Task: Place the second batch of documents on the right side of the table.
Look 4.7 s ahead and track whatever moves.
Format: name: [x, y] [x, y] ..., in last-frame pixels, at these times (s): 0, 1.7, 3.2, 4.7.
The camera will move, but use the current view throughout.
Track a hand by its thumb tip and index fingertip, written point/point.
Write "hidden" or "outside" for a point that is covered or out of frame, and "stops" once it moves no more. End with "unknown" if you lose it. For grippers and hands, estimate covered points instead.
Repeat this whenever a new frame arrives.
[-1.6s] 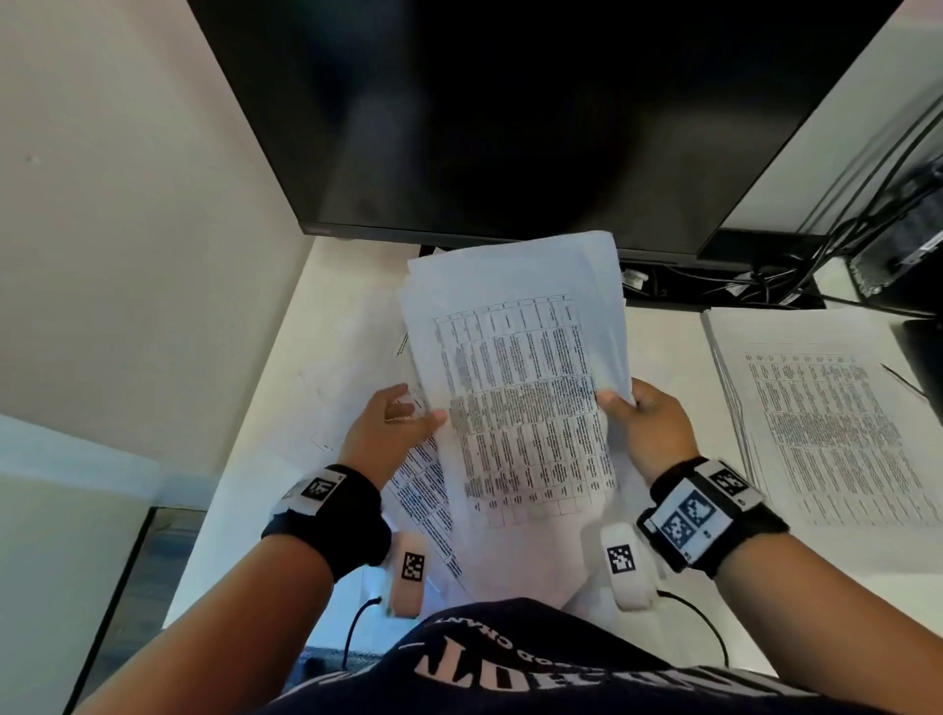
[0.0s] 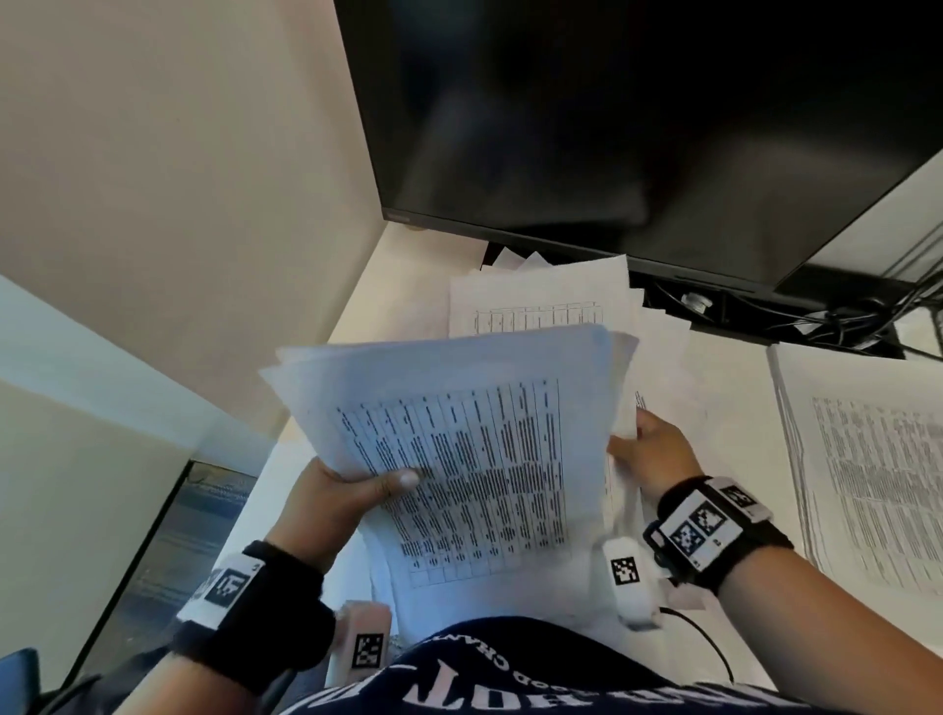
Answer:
batch of printed papers: [464, 472] [487, 502] [622, 288] [632, 343]
left hand: [424, 487]/[412, 439] [422, 512]/[421, 464] [534, 302]/[499, 257] [505, 311]/[516, 309]
right hand: [597, 437]/[600, 427] [634, 415]/[645, 412] [723, 348]/[727, 299] [800, 261]/[845, 191]

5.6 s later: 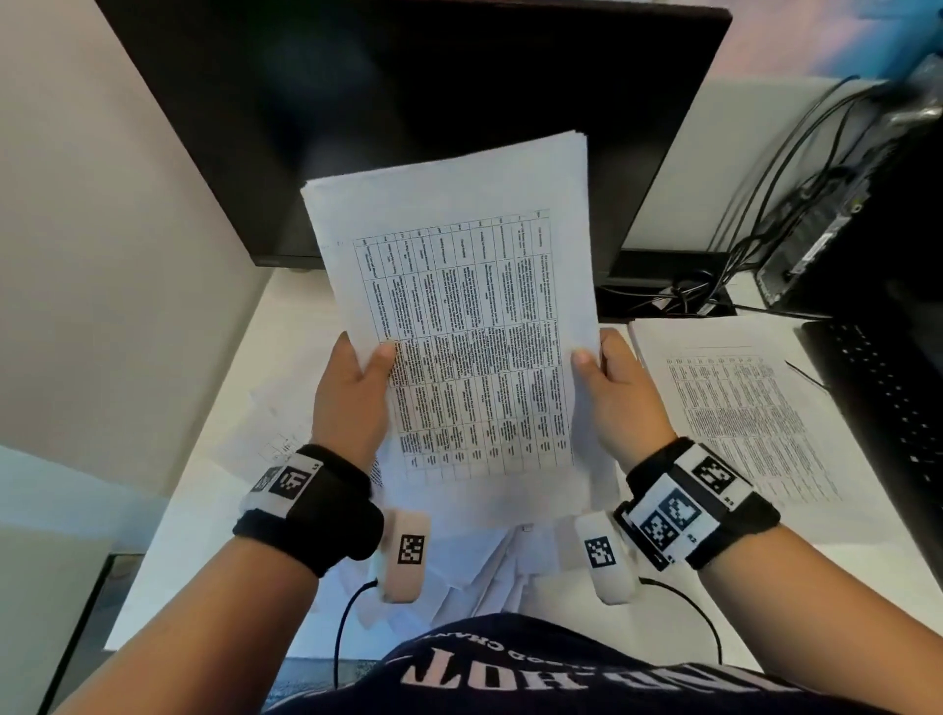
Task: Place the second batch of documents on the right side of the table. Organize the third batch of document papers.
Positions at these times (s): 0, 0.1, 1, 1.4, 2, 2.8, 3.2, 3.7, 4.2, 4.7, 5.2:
batch of printed papers: [469, 342] [476, 353] hidden hidden [725, 413] stops
batch of printed papers: hidden hidden [415, 440] [415, 440] [415, 440] [344, 469] [325, 468] [383, 443] [368, 482] [361, 464] [386, 468]
left hand: [387, 338]/[385, 320] [398, 342]/[400, 333] unknown
right hand: [580, 346]/[567, 343] [586, 361]/[574, 366] unknown

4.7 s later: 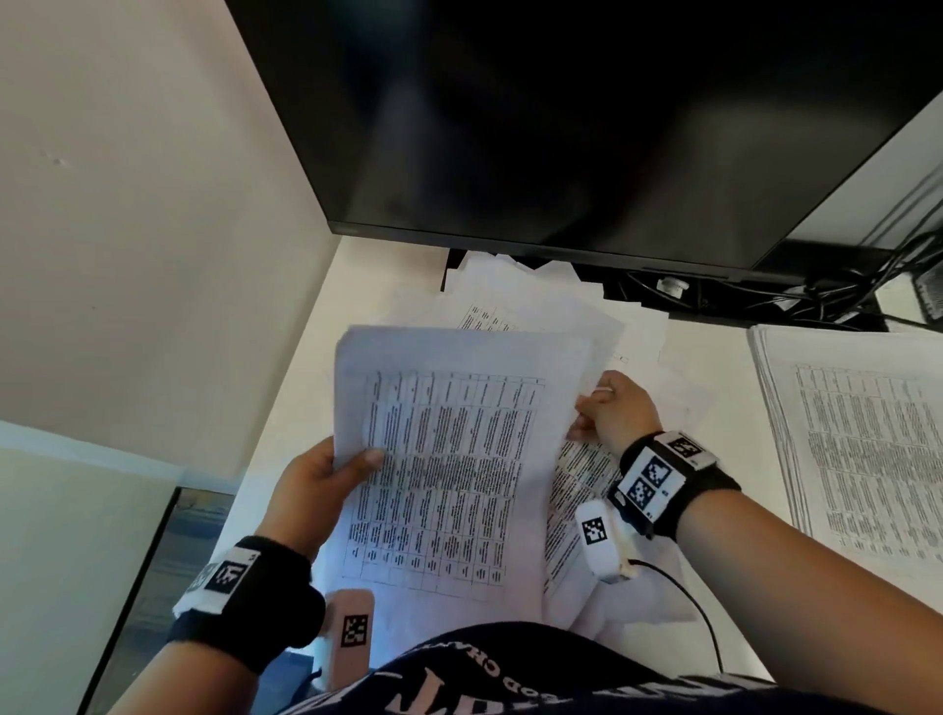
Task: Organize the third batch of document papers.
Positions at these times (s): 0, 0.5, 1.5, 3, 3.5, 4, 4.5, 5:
batch of printed papers: [442, 475] [465, 477] [456, 482] [450, 495] [456, 497] [420, 492] [452, 424] [519, 305]
left hand: [379, 450]/[383, 448] [406, 441]/[397, 420] [389, 453]/[389, 433] [375, 475]/[382, 454] [390, 492]/[399, 458] [341, 482]/[350, 470] [387, 403]/[386, 392] [424, 334]/[409, 282]
right hand: [580, 402]/[586, 396] [594, 470]/[578, 444] [641, 383]/[640, 376] unknown

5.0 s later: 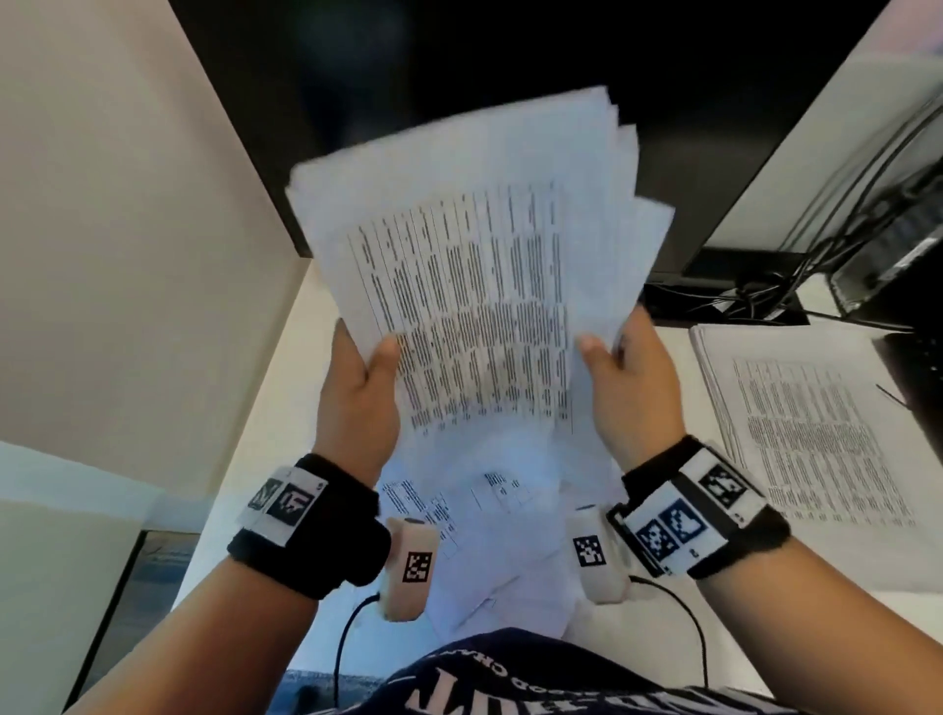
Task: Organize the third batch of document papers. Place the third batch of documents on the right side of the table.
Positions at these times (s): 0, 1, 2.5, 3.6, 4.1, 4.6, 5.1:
batch of printed papers: [474, 310] [495, 319] hidden [807, 435] stops
batch of printed papers: hidden hidden [509, 408] [509, 408] [470, 428] [374, 457] [323, 468]
left hand: [387, 336]/[372, 291] [397, 339]/[394, 316] unknown
right hand: [586, 333]/[583, 299] [577, 356]/[575, 317] unknown

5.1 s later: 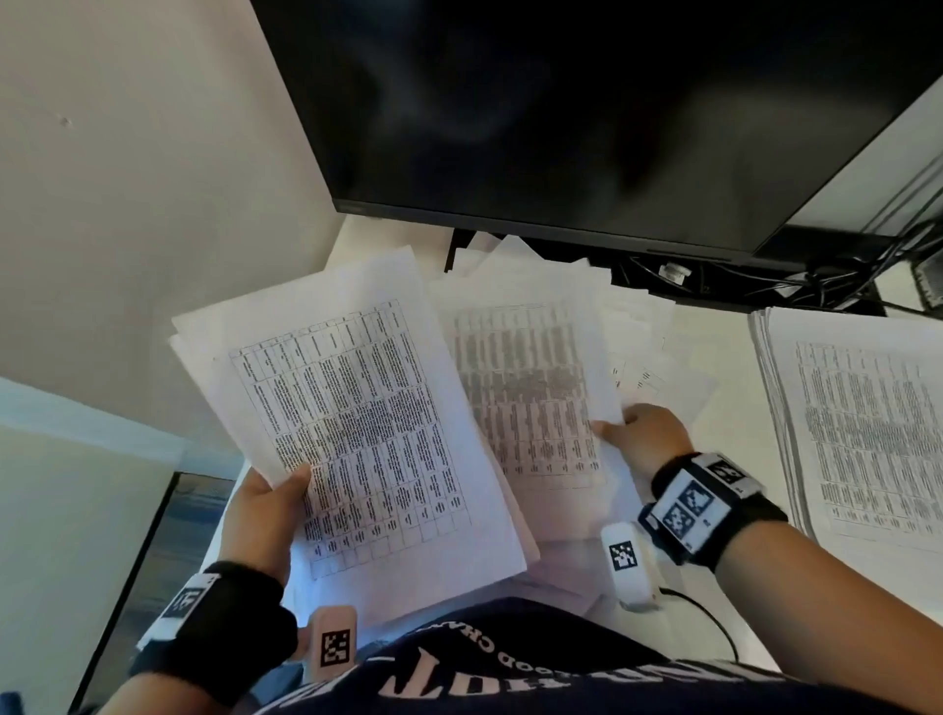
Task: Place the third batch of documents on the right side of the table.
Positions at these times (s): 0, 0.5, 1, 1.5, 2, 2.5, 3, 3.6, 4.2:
batch of printed papers: [354, 435] [383, 458] [331, 445] [347, 462] [426, 406] [447, 503] [441, 464] [520, 304] [537, 282]
left hand: [305, 468]/[308, 448] [324, 483]/[328, 469] [282, 483]/[283, 461] [290, 492]/[291, 470] [377, 415]/[358, 397] [392, 472]/[393, 456] [377, 435]/[382, 424] [421, 314]/[424, 291] [455, 328]/[446, 295]
right hand: [593, 418]/[609, 434] [566, 416]/[582, 429] [554, 419]/[610, 404] [550, 408]/[580, 390] [537, 426]/[534, 418] [620, 402]/[645, 395] [611, 381]/[614, 396] [639, 314]/[640, 270] [639, 346]/[642, 317]

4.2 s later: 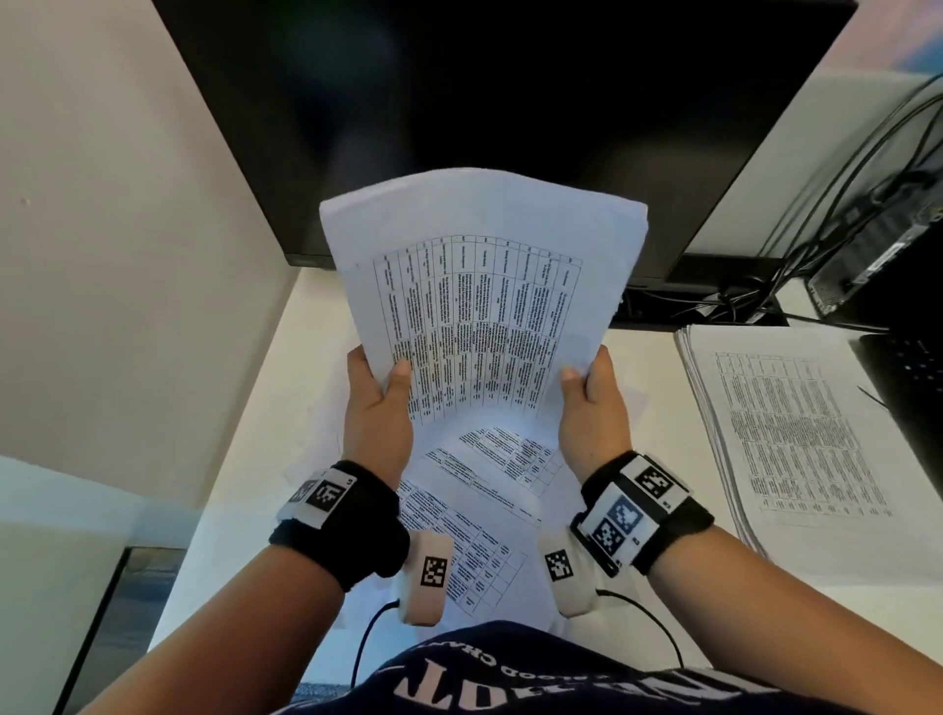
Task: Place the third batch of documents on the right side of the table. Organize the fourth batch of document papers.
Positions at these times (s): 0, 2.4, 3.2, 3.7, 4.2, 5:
batch of printed papers: [479, 317] [791, 425] stops
batch of printed papers: hidden [486, 405] [474, 449] [434, 473] [383, 505] [414, 525]

